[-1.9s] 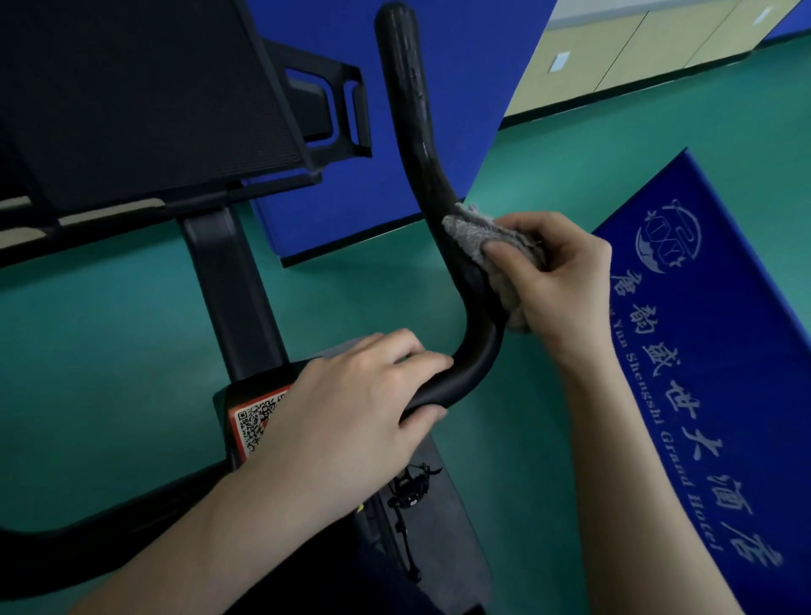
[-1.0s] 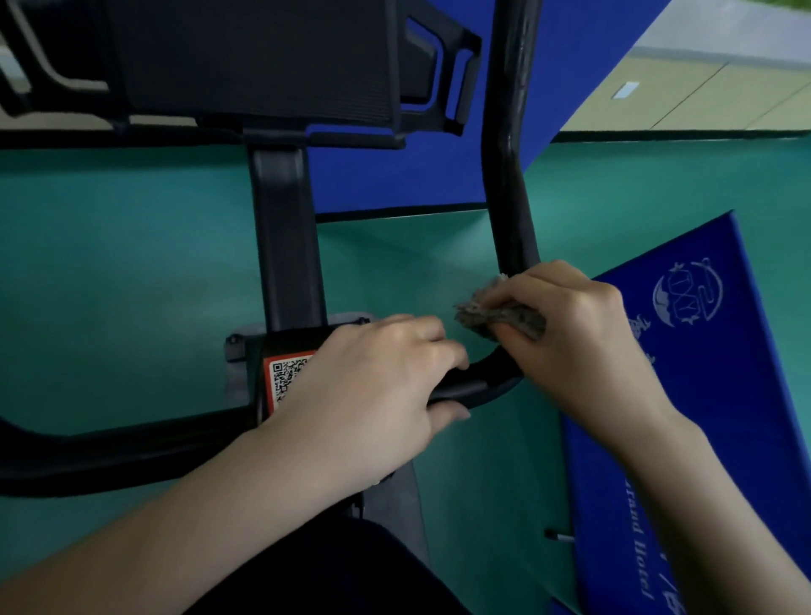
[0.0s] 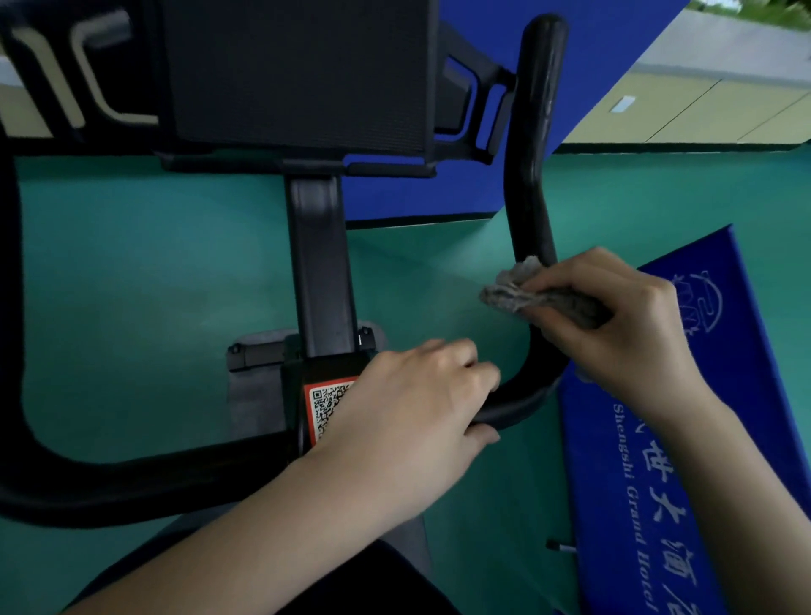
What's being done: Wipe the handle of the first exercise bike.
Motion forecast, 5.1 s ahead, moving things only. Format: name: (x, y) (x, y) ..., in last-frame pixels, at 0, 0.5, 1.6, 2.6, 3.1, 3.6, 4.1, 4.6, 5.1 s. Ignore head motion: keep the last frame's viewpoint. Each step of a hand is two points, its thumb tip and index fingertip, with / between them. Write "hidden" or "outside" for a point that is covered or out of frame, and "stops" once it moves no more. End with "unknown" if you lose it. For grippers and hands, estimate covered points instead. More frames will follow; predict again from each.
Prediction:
gray cleaning cloth: (535, 295) (561, 273) (566, 206) (553, 137) (575, 60) (565, 3) (587, 28) (576, 23) (549, 134)
left hand: (514, 421)/(497, 383) (513, 435)/(496, 396) (563, 312)/(551, 245) (536, 317)/(538, 254) (535, 314)/(542, 247) (538, 320)/(543, 250) (541, 320)/(544, 251) (542, 317)/(545, 248) (547, 310)/(546, 247)
right hand: (527, 307)/(529, 287) (560, 270)/(574, 256) (569, 196)/(579, 188) (543, 149)/(545, 121) (581, 39)/(582, 17) outside outside outside (554, 86)/(525, 98)

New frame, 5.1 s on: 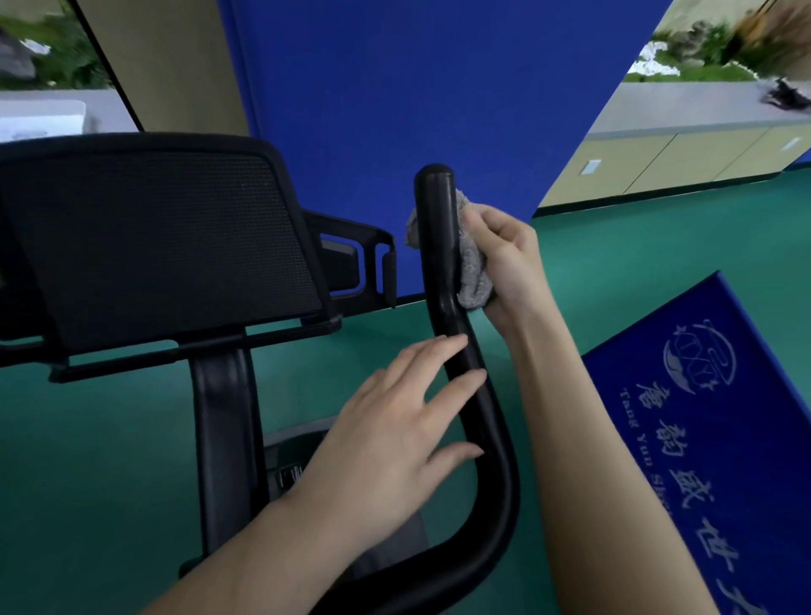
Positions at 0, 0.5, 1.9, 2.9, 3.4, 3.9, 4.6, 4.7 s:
gray cleaning cloth: (466, 254) (489, 218) (418, 316) (461, 261) (461, 208) (475, 262) (472, 302) (475, 329)
left hand: (481, 447)/(474, 372) (478, 451)/(476, 370) (477, 459)/(471, 389) (469, 446)/(472, 404) (475, 454)/(477, 413) (472, 453)/(475, 413) (469, 446)/(474, 404) (470, 446)/(474, 404)
right hand: (461, 213)/(437, 225) (488, 198)/(481, 187) (397, 321)/(392, 315) (444, 261)/(440, 252) (455, 168)/(437, 170) (464, 246)/(434, 224) (461, 287)/(423, 276) (464, 312)/(424, 303)

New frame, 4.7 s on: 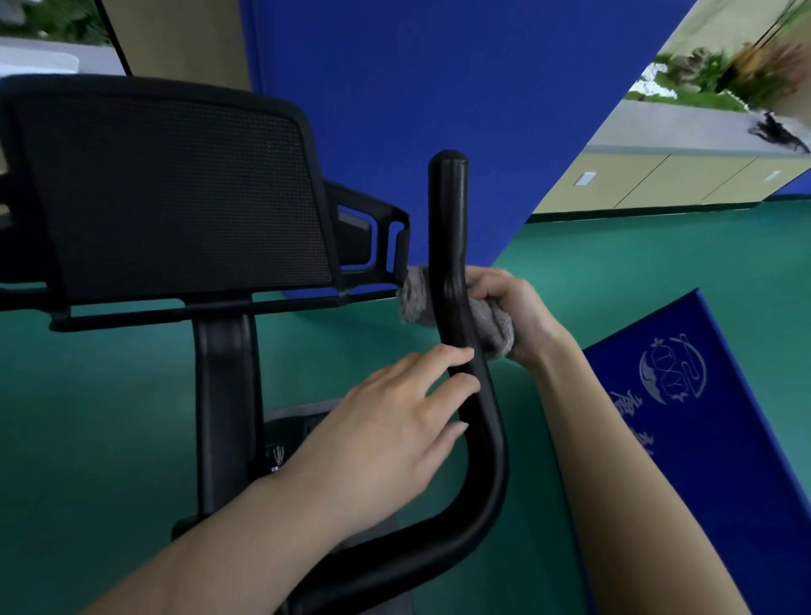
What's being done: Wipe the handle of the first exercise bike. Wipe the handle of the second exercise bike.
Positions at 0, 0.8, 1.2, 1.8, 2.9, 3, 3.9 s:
gray cleaning cloth: (474, 317) (493, 333) (490, 371) (527, 478) outside outside hidden
left hand: (465, 426)/(471, 387) (481, 482)/(487, 391) (472, 586)/(475, 484) (397, 590)/(403, 519) outside outside unknown
right hand: (465, 300)/(427, 288) (497, 343)/(471, 322) (505, 389)/(471, 367) (528, 483)/(509, 453) outside outside unknown

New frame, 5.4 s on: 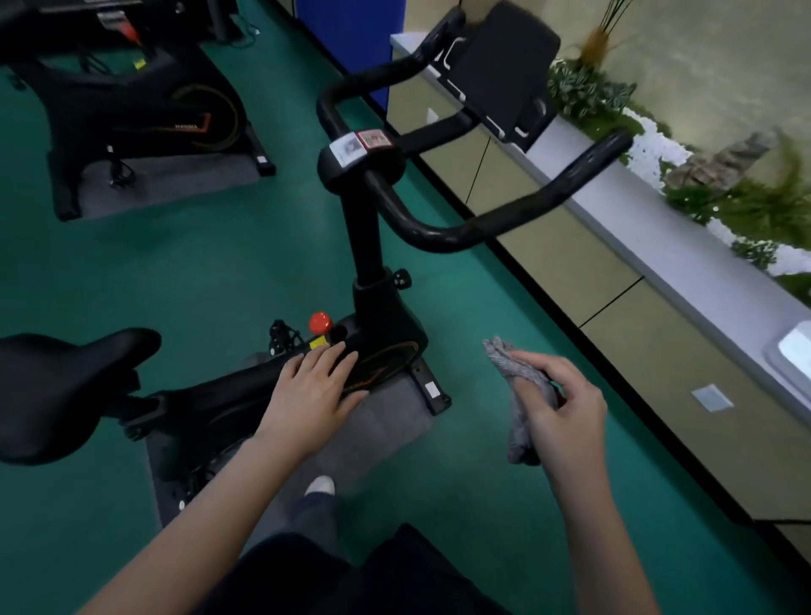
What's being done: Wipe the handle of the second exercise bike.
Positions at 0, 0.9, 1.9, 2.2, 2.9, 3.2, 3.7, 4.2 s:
gray cleaning cloth: (523, 385) (434, 171) (391, 188) (384, 179) (431, 230) (418, 207) (406, 190) (454, 220)
left hand: (366, 385)/(354, 344) (355, 231)/(348, 199) (356, 197)/(366, 152) (350, 191)/(367, 151) (352, 189)/(366, 149) (369, 206)/(385, 178) stops
right hand: (516, 383)/(505, 360) (430, 173)/(416, 149) (390, 187)/(375, 171) (383, 178)/(378, 162) (426, 237)/(437, 214) (414, 213)/(425, 197) (406, 177)/(405, 170) (452, 207)/(447, 201)

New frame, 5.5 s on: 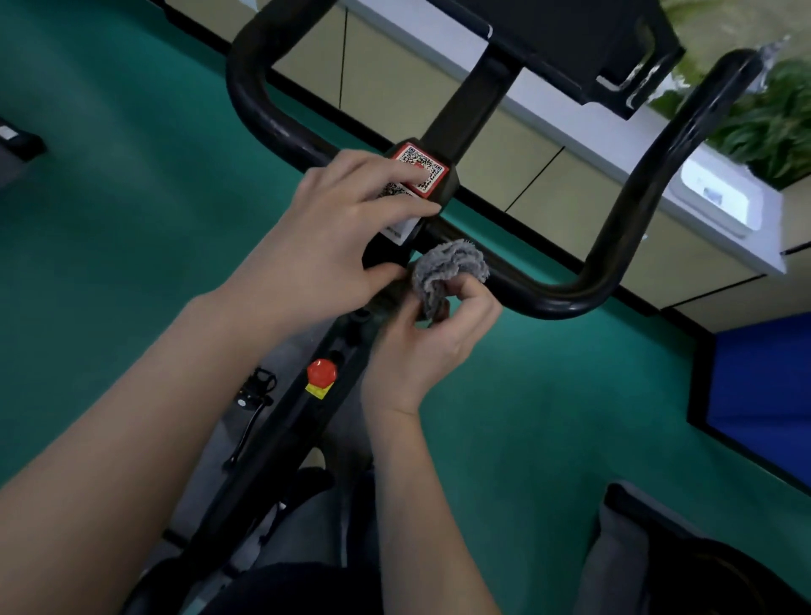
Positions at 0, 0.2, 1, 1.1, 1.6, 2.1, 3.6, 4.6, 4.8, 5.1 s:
gray cleaning cloth: (447, 270) (458, 277) (569, 341) (549, 341) (623, 306) (630, 236) (683, 196) (601, 312) (603, 292) (625, 242)
left hand: (396, 265)/(430, 202) (400, 270)/(431, 201) (497, 313)/(519, 263) (500, 306)/(516, 264) (533, 312)/(519, 272) (582, 320)/(543, 267) (651, 268)/(618, 228) (628, 260)/(620, 229) stops
right hand: (425, 292)/(444, 277) (447, 300)/(461, 286) (577, 333)/(601, 336) (564, 334)/(588, 338) (628, 302)/(651, 290) (617, 240)/(628, 210) (686, 195)/(706, 179) (612, 292)/(612, 287) (611, 264)/(604, 255) (627, 217)/(621, 203)

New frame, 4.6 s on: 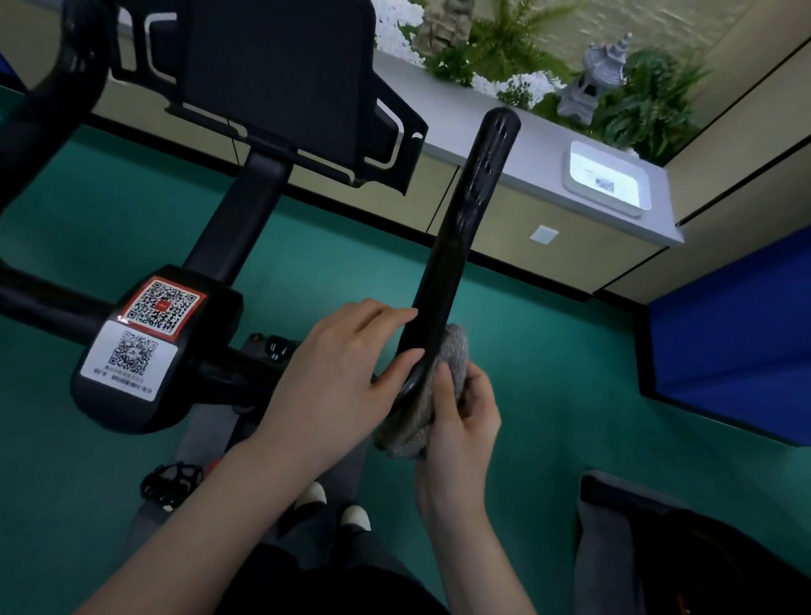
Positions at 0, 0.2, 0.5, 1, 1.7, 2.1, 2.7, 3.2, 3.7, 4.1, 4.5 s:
gray cleaning cloth: (431, 391) (439, 362) (454, 302) (438, 401) (470, 261) (508, 168) (532, 128) (479, 242) (468, 275) (487, 259) (480, 192)
left hand: (419, 349)/(418, 310) (419, 349)/(417, 311) (419, 349)/(414, 312) (420, 343)/(412, 312) (452, 296)/(433, 261) (461, 281)/(443, 246) (473, 257)/(454, 225) (468, 246)/(457, 217) (467, 245)/(455, 217) (464, 245)/(454, 219) (468, 245)/(445, 229)
right hand: (440, 365)/(436, 361) (441, 331)/(432, 323) (451, 277)/(440, 266) (412, 357)/(399, 343) (465, 262)/(465, 239) (508, 171)/(514, 145) (532, 124)/(542, 96) (478, 215)/(469, 205) (456, 239)/(444, 237) (478, 226)/(469, 223) (477, 204)/(474, 174)

